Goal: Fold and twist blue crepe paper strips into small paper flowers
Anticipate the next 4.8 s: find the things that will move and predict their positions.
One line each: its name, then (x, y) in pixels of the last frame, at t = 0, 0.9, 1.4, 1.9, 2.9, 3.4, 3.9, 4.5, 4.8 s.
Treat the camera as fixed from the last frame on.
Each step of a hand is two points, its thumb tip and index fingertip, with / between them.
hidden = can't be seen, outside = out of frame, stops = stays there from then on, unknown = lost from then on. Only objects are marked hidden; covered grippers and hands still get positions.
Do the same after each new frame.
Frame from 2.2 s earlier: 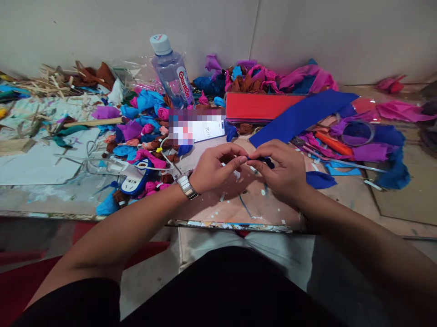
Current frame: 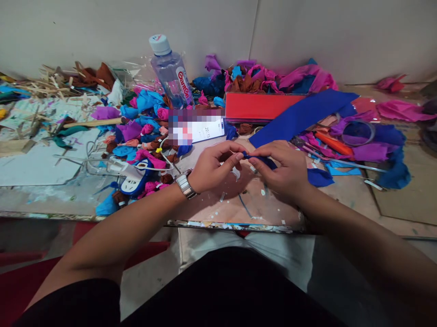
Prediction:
left hand: (247, 156)/(246, 155) (249, 160)/(250, 158) (251, 160)/(250, 161) (249, 163)/(249, 157) (250, 163)/(249, 157) (247, 158)/(249, 154) (250, 159)/(252, 156) (250, 164)/(258, 153) (249, 161)/(257, 156)

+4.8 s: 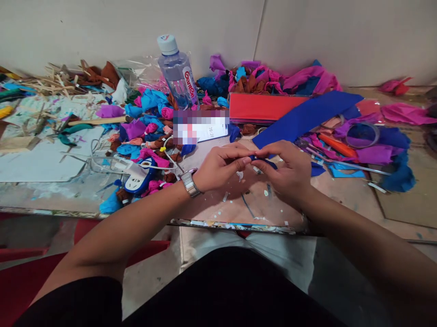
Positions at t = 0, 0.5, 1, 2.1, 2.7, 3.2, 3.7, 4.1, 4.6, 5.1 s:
left hand: (254, 162)/(261, 156) (253, 161)/(254, 154) (253, 160)/(251, 156) (252, 161)/(251, 155) (252, 160)/(257, 154) (255, 163)/(256, 164) (254, 160)/(260, 154) (256, 166)/(262, 157) (255, 166)/(254, 152) (252, 166)/(253, 158)

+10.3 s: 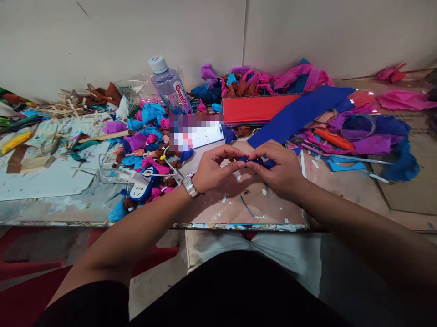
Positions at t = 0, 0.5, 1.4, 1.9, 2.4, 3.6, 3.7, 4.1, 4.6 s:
small blue crepe paper strip: (264, 163) (263, 163) (257, 163) (255, 163) stops

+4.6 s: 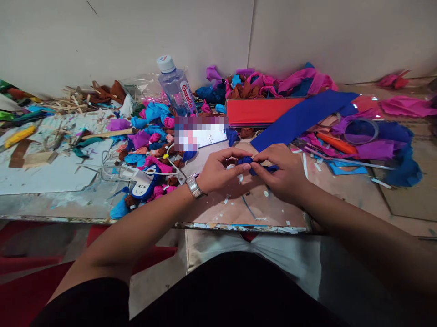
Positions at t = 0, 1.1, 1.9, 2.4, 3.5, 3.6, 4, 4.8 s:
left hand: (251, 168)/(250, 156) (252, 168)/(251, 162) (248, 159)/(244, 166) (251, 163)/(249, 159) (249, 160)/(250, 161) (250, 161)/(251, 161) (250, 162)/(255, 167) (247, 160)/(249, 158)
right hand: (251, 165)/(253, 165) (253, 168)/(245, 160) (254, 165)/(253, 160) (252, 167)/(251, 161) (251, 166)/(254, 165) (251, 166)/(254, 164) (250, 169)/(247, 158) (252, 167)/(254, 161)

